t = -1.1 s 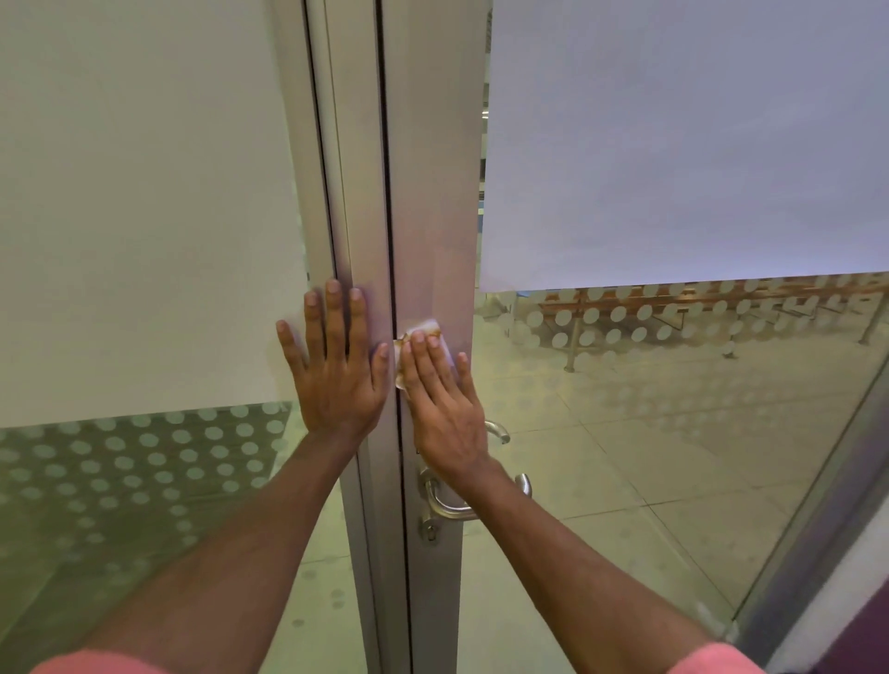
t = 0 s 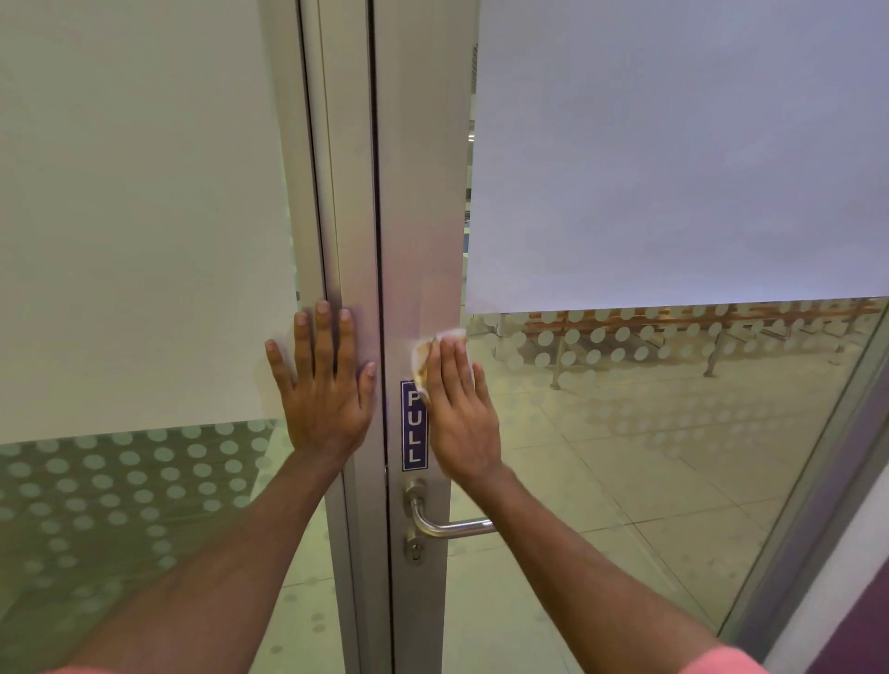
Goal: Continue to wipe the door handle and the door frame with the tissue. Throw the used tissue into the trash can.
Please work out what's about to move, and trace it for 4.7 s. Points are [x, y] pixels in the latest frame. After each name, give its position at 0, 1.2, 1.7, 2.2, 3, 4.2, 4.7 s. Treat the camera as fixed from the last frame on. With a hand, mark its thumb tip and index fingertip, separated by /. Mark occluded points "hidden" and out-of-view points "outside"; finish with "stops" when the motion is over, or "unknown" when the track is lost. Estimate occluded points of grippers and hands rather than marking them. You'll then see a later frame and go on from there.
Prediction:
stained white tissue: [436, 359] [413, 441] [418, 353] [422, 453] [433, 613] outside outside
left hand: [365, 358]/[334, 310] [366, 358]/[334, 311] [366, 358]/[333, 312] [366, 358]/[334, 311] [415, 637]/[440, 625] outside outside
right hand: [427, 392]/[442, 339] [447, 466]/[411, 441] [449, 373]/[419, 341] [461, 474]/[418, 441] outside/[408, 625] outside outside

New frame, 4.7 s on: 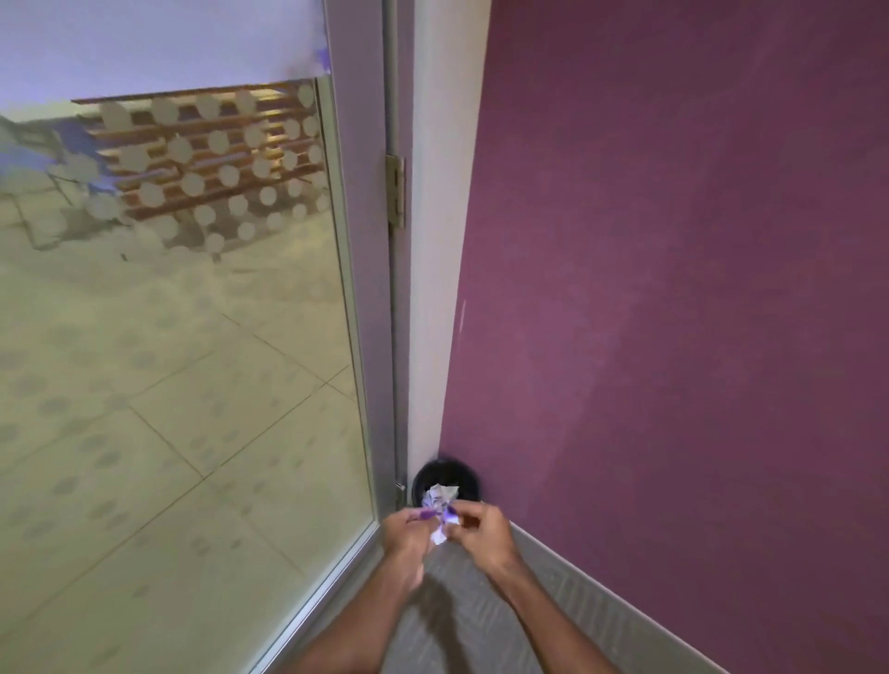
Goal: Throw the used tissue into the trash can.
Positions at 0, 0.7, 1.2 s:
stained white tissue: [442, 524] [471, 418] [464, 424]
left hand: [439, 530]/[437, 521] [438, 431]/[430, 419] [436, 431]/[428, 420]
right hand: [443, 530]/[442, 510] [474, 414]/[470, 418] [471, 421]/[470, 416]

